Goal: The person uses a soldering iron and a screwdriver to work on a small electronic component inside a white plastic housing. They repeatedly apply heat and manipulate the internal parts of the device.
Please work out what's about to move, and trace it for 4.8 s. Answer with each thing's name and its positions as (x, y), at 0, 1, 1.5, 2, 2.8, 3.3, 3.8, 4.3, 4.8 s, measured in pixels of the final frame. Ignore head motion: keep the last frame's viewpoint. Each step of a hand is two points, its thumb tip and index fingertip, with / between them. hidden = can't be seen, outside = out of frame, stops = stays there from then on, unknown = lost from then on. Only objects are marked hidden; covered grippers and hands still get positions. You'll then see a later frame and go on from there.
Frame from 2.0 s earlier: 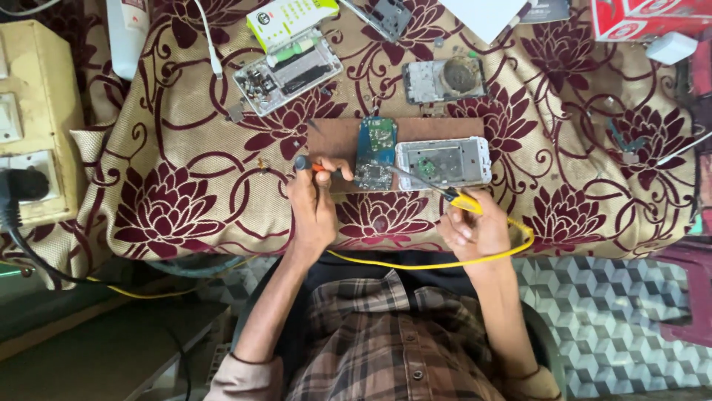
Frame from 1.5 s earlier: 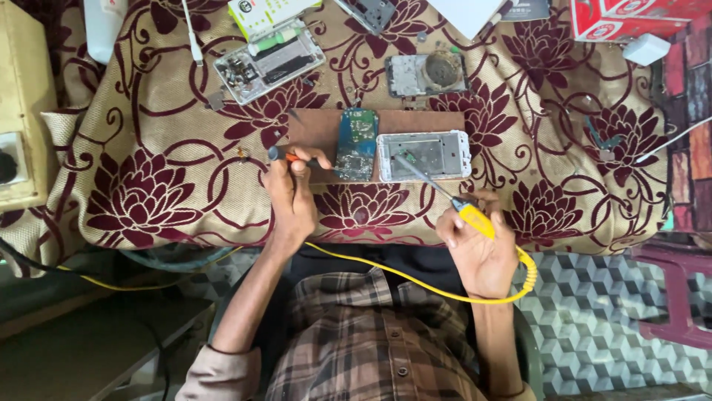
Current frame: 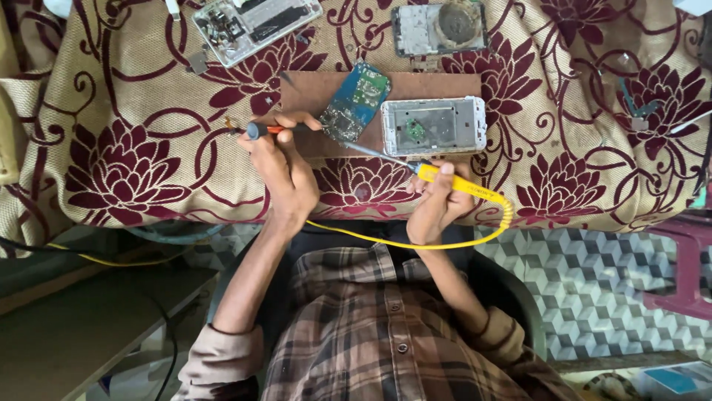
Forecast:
yellow soldering iron: (438, 176) (436, 166) (440, 164) (440, 164) (425, 165) (419, 145) (413, 142) (419, 170) (434, 177)
blue circuit board: (355, 102) (351, 102) (349, 104) (347, 107) (344, 110) (344, 102) (342, 105) stops
left hand: (280, 133)/(289, 125) (277, 132)/(279, 116) (273, 130)/(275, 117) (275, 133)/(262, 111) (275, 139)/(255, 115) (278, 136)/(278, 116) (276, 137)/(281, 120) (276, 146)/(271, 123) (273, 142)/(274, 125)
right hand: (449, 168)/(434, 168) (449, 155)/(434, 165) (452, 156)/(438, 164) (453, 157)/(439, 164) (426, 149)/(424, 163) (421, 121)/(428, 158) (393, 114)/(422, 148) (414, 154)/(425, 165) (438, 156)/(436, 177)

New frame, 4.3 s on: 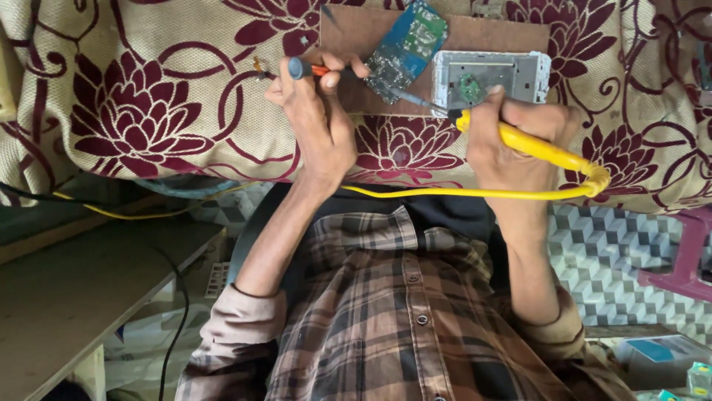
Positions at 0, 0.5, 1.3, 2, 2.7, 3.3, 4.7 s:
yellow soldering iron: (489, 128) (488, 138) (597, 191) (620, 171) (609, 168) (582, 150) (574, 128)
orange screwdriver with grey cap: (317, 70) (316, 71) (329, 83) (501, 78) (477, 84) (449, 69) (462, 69)
blue circuit board: (405, 51) (406, 51) (432, 38) stops
left hand: (327, 90)/(328, 62) (325, 86)/(331, 65) (340, 84)/(347, 81) (482, 86)/(511, 80) (465, 81)/(506, 58) (451, 70)/(468, 66) (451, 78)/(484, 68)
right hand: (485, 109)/(500, 122) (497, 114)/(491, 138) (635, 203)/(568, 188) (613, 187)/(628, 159) (615, 178)/(617, 154) (622, 144)/(582, 148) (616, 122)/(570, 136)

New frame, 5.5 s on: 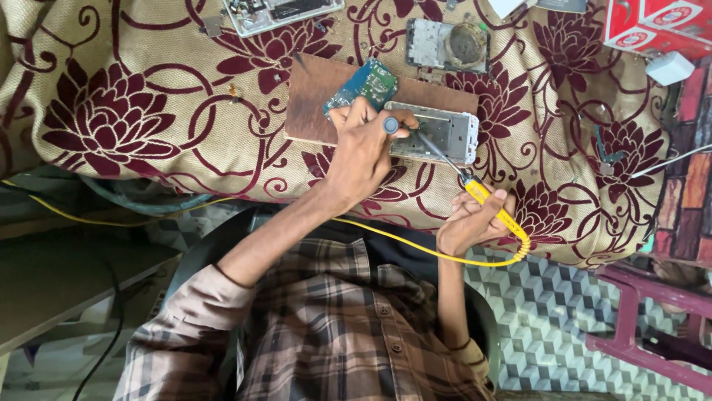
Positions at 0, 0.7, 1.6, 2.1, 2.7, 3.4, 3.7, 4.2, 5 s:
left hand: (380, 142)/(408, 122) (383, 140)/(407, 125) (383, 138)/(404, 127) (383, 137)/(407, 125) (384, 137)/(405, 124) (382, 142)/(403, 128) (384, 142)/(405, 129) (383, 144)/(404, 131) (380, 149)/(402, 137)
right hand: (504, 193)/(482, 197) (510, 198)/(489, 194) (508, 195)/(490, 189) (504, 192)/(486, 196) (508, 185)/(495, 183) (512, 194)/(498, 192) (509, 193)/(492, 194) (512, 186)/(492, 196) (514, 184)/(490, 205)

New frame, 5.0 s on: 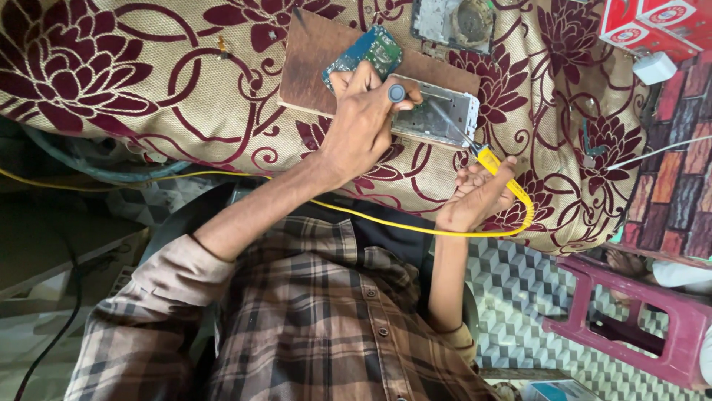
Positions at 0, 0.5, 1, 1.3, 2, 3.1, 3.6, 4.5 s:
yellow soldering iron: (491, 163) (491, 161) (508, 158) (488, 170) (488, 165) (482, 169) (481, 170) (483, 178)
left hand: (386, 110)/(414, 96) (384, 113)/(418, 97) (381, 117)/(414, 97) (383, 109)/(413, 89) (385, 111)/(416, 97) (383, 100)/(405, 98) (390, 95)/(414, 93) (388, 99)/(414, 92)
right hand: (514, 159)/(487, 180) (511, 159)/(498, 160) (531, 159)/(519, 155) (513, 169)/(500, 165) (509, 165)/(501, 161) (505, 170)/(487, 163) (503, 171)/(486, 167) (507, 175)/(491, 176)

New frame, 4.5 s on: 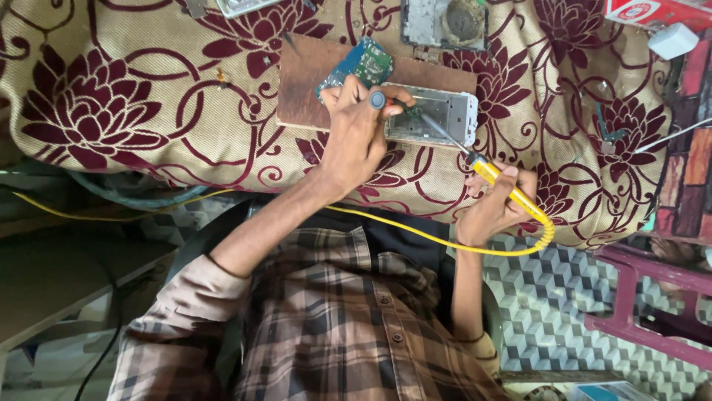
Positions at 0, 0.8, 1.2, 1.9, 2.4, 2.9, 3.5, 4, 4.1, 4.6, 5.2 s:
yellow soldering iron: (489, 174) (488, 189) (476, 176) (470, 188) (471, 189) (458, 187) (448, 190) (418, 167) (424, 159) (427, 104) (424, 84)
orange screwdriver with grey cap: (386, 101) (387, 112) (385, 111) (381, 113) (319, 93) (278, 95) (290, 97) (274, 100) (272, 104) (281, 112) (273, 113)
blue circuit board: (359, 69) (359, 69) (359, 69) (359, 69) (359, 69) (359, 69) (350, 103) (342, 102) (342, 102) (338, 98) (334, 99)
left hand: (381, 105)/(405, 96) (381, 117)/(402, 112) (382, 119)/(399, 116) (377, 122)/(396, 116) (336, 98)/(348, 89) (282, 101)/(294, 97) (295, 99)/(307, 98) (283, 103)/(289, 105) (281, 105)/(289, 106) (288, 115)/(295, 121) (279, 119)/(289, 123)
right hand: (514, 168)/(497, 170) (512, 190)/(489, 189) (499, 179)/(479, 168) (491, 185)/(475, 177) (493, 190)/(475, 182) (474, 201)/(464, 177) (467, 199)/(453, 183) (440, 160)/(422, 158) (443, 151)/(425, 152) (441, 80)/(431, 106) (427, 68)/(420, 78)

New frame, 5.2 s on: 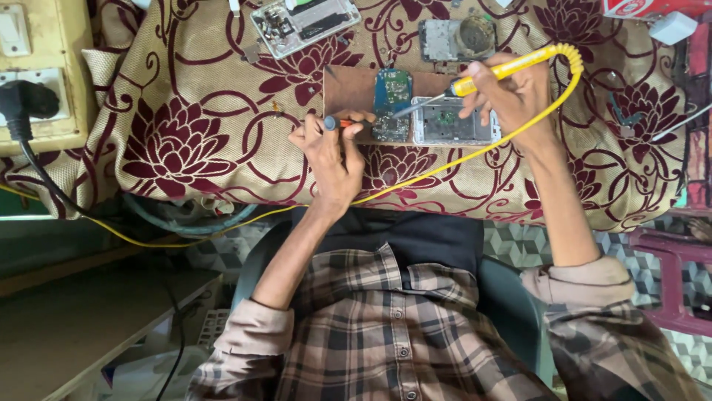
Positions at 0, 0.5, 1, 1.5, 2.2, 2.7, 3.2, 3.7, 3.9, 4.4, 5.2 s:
yellow soldering iron: (471, 84) (471, 88) (481, 95) (472, 102) (469, 130) (471, 134) (496, 156) (577, 172) (588, 146) (587, 136) (621, 141)
orange screwdriver with grey cap: (344, 123) (346, 125) (348, 124) (341, 122) (343, 121) (343, 123) (341, 125) (339, 119) (405, 114) (462, 109) (447, 102)
blue circuit board: (392, 106) (397, 108) (403, 107) (397, 105) (397, 103) (396, 102) (400, 94) stops
left hand: (349, 127)/(358, 129) (352, 128)/(359, 129) (356, 124)/(363, 128) (350, 124)/(355, 127) (349, 123)/(360, 123) (350, 124)/(360, 124) (347, 127)/(356, 128) (354, 120)/(357, 121) (418, 117)/(420, 116) (450, 119)/(471, 107) (448, 106)/(463, 103)
right hand: (474, 69)/(465, 79) (465, 74)/(471, 95) (478, 83)/(475, 103) (470, 90)/(467, 107) (473, 114)/(462, 135) (482, 121)/(460, 139) (510, 137)/(492, 141) (592, 177)/(577, 167) (601, 152)/(583, 143) (606, 134)/(579, 131) (648, 149)/(611, 145)

